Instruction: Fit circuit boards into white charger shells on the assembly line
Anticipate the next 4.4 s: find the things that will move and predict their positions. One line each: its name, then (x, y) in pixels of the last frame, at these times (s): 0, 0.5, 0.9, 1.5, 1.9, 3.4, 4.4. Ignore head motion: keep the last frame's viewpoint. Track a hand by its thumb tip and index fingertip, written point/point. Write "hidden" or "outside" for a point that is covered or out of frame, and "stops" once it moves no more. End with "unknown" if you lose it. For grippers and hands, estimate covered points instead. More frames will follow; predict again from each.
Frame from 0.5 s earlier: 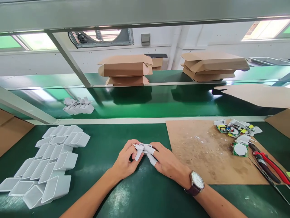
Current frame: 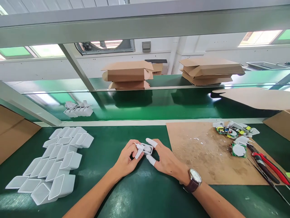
white charger with plug cap: (144, 150) (148, 150) (148, 153) (151, 131) (163, 130) stops
white charger shell: (41, 194) (41, 194) (41, 194) (41, 194) (41, 194) (116, 159) (135, 153)
left hand: (141, 151)/(134, 158) (151, 162)/(142, 141) (151, 159)/(144, 144) (153, 138)/(147, 126) (151, 144)/(148, 129) (118, 161)/(116, 159) (139, 154)/(139, 141)
right hand: (150, 154)/(144, 143) (149, 148)/(144, 145) (148, 150)/(142, 155) (148, 168)/(142, 165) (148, 170)/(144, 171) (154, 160)/(153, 155) (153, 145)/(154, 142)

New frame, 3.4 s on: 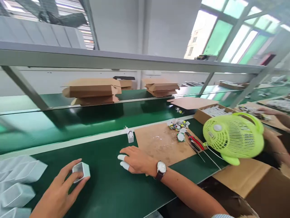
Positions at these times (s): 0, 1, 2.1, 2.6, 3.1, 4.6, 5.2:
white charger shell: (81, 172) (103, 162) (102, 160) (105, 158) (107, 158) (108, 157) (109, 160)
circuit board with plug cap: hidden (123, 160) (119, 154) (115, 157) stops
left hand: (84, 176)/(82, 177) (109, 164)/(108, 151) (111, 168)/(105, 148) (110, 163)/(110, 150) (108, 164)/(112, 149) (112, 163)/(113, 150) (113, 169)/(110, 149)
right hand: (123, 164)/(123, 160) (122, 150)/(124, 148) (126, 156)/(119, 149) (125, 159)/(114, 157) (126, 160)/(115, 160) (126, 160)/(115, 159) (123, 155)/(117, 151)

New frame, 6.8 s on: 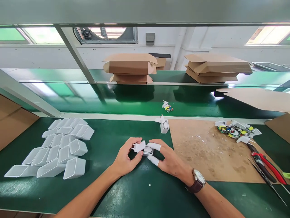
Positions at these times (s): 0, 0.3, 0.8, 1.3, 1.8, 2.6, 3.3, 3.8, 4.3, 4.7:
white charger shell: (147, 151) (148, 151) (146, 152) (147, 152) (148, 154) (151, 125) (159, 125) stops
circuit board with plug cap: (142, 147) (143, 148) (141, 148) (141, 147) (145, 135) (151, 119) (159, 121) stops
circuit board with plug cap: (168, 107) (168, 107) (168, 107) (168, 107) (168, 107) (168, 107) (133, 108) (129, 113) (140, 169) (146, 163)
left hand: (140, 150)/(142, 140) (140, 151)/(141, 140) (141, 151)/(141, 140) (140, 151)/(141, 138) (148, 160)/(142, 143) (153, 132)/(148, 116) (138, 106)/(135, 103) (136, 113)/(130, 107) (139, 169)/(142, 151) (82, 173)/(80, 176)
right hand: (152, 155)/(147, 148) (152, 182)/(158, 187) (155, 150)/(151, 152) (151, 158)/(144, 150) (150, 146)/(144, 149) (166, 132)/(167, 121) (167, 139)/(163, 130) unknown

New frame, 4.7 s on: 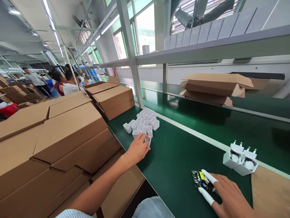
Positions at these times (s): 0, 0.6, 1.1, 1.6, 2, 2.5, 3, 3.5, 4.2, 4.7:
white charger shell: (147, 141) (197, 152) (194, 158) (192, 167) (194, 163) (195, 165) (195, 165) (196, 165) (202, 173) (203, 165)
circuit board with plug cap: (202, 180) (220, 176) (250, 149) (272, 150) (268, 156) (276, 162) (280, 165) (261, 166) (223, 154) (219, 148)
left hand: (149, 147)/(148, 147) (198, 160)/(201, 154) (193, 164)/(201, 146) (195, 183)/(205, 164) (201, 167)/(204, 157) (199, 165)/(206, 159) (202, 169)/(206, 160) (203, 168)/(207, 160) (207, 184)/(207, 164) (204, 167)/(209, 154)
right hand: (208, 188)/(201, 176) (213, 189)/(209, 170) (224, 178)/(231, 162) (230, 178)/(241, 164) (220, 183)/(221, 163) (219, 184)/(221, 162) (221, 184)/(218, 165) (222, 189)/(212, 177) (214, 182)/(216, 163) (212, 178)/(205, 163)

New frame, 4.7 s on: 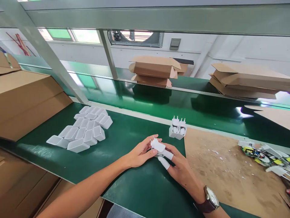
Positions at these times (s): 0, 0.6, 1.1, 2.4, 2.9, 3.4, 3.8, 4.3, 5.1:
white charger shell: (156, 148) (153, 153) (153, 151) (155, 155) (156, 156) (159, 153) (160, 153) (159, 151) (151, 137)
circuit board with plug cap: (159, 146) (153, 155) (150, 151) (150, 153) (150, 153) hidden hidden hidden (156, 129)
left hand: (157, 152)/(160, 136) (157, 152)/(158, 137) (152, 143)/(154, 143) (148, 141)/(154, 142) (146, 140)/(152, 138) (162, 156)/(162, 139) (163, 156)/(163, 140) (165, 158)/(161, 139) (154, 141)/(152, 131)
right hand: (163, 157)/(157, 148) (165, 157)/(157, 154) (162, 155)/(157, 147) (161, 158)/(158, 149) (161, 159)/(158, 149) (166, 145)/(159, 144) (166, 146)/(158, 146) (163, 149)/(156, 150) (172, 141)/(174, 136)

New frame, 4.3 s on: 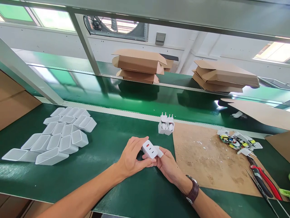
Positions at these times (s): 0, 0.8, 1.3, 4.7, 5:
white charger shell: (150, 149) (142, 136) (155, 125) stops
circuit board with plug cap: hidden (147, 128) (156, 119) stops
circuit board with plug cap: hidden hidden hidden (193, 107) (206, 105)
left hand: (155, 157)/(150, 138) (144, 140)/(140, 130) (155, 132)/(155, 121) unknown
right hand: (152, 148)/(146, 149) (161, 139)/(162, 133) (171, 134)/(172, 123) (190, 105)/(192, 102) (201, 105)/(201, 100)

